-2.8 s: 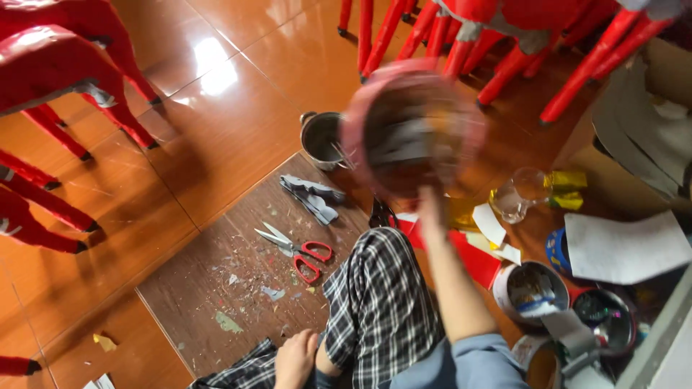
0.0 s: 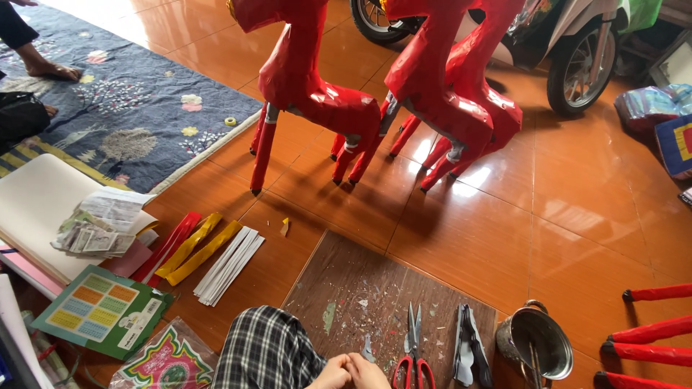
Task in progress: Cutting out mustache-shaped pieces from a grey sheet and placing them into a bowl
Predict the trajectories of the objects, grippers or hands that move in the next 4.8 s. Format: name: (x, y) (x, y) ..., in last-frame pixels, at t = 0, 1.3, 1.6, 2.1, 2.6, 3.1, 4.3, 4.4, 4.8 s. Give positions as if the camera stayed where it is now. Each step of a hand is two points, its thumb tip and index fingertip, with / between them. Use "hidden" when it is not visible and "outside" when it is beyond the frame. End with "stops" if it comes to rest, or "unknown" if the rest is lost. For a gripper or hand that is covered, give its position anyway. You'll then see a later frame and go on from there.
left hand: (348, 377)/(353, 368) (363, 364)/(358, 363) (363, 364)/(356, 364) (364, 366)/(367, 369) (366, 367)/(357, 370) (368, 369)/(362, 372) stops

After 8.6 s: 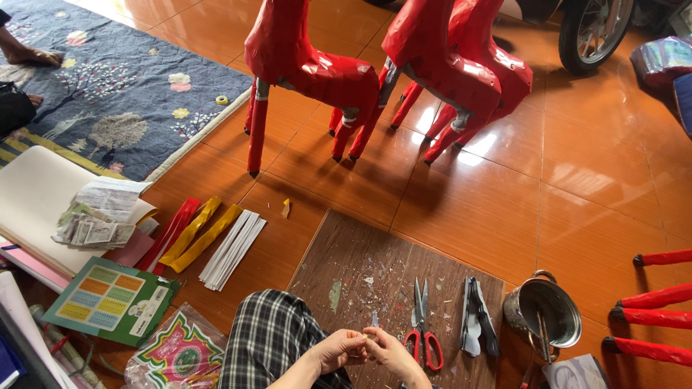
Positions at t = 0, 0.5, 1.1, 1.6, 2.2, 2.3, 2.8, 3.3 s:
left hand: (368, 337)/(363, 347) (382, 366)/(371, 376) (381, 365)/(370, 377) (382, 367)/(371, 377) (353, 329)/(351, 334) (336, 317)/(336, 321) (316, 293)/(324, 294) (312, 290)/(320, 289)
right hand: (363, 339)/(360, 332) (374, 358)/(363, 337) (372, 359)/(362, 337) (374, 360)/(363, 336) (366, 362)/(368, 347) (378, 360)/(379, 345) (435, 340)/(441, 338) (414, 317)/(423, 313)

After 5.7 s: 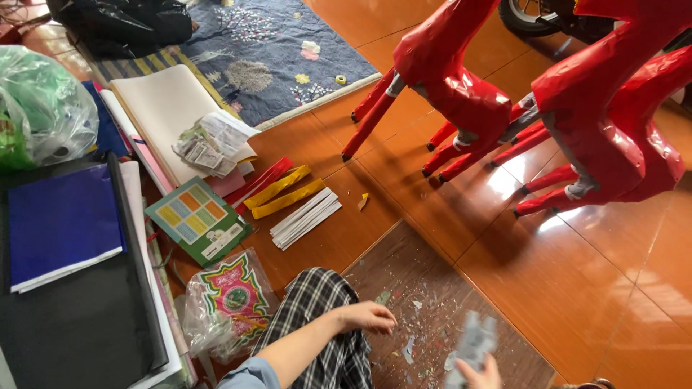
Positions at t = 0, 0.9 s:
folded grey sheet: (472, 348) (305, 231)
left hand: (393, 326)/(396, 328) (299, 248)/(294, 236)
right hand: (456, 359)/(471, 352) (395, 364)/(394, 355)

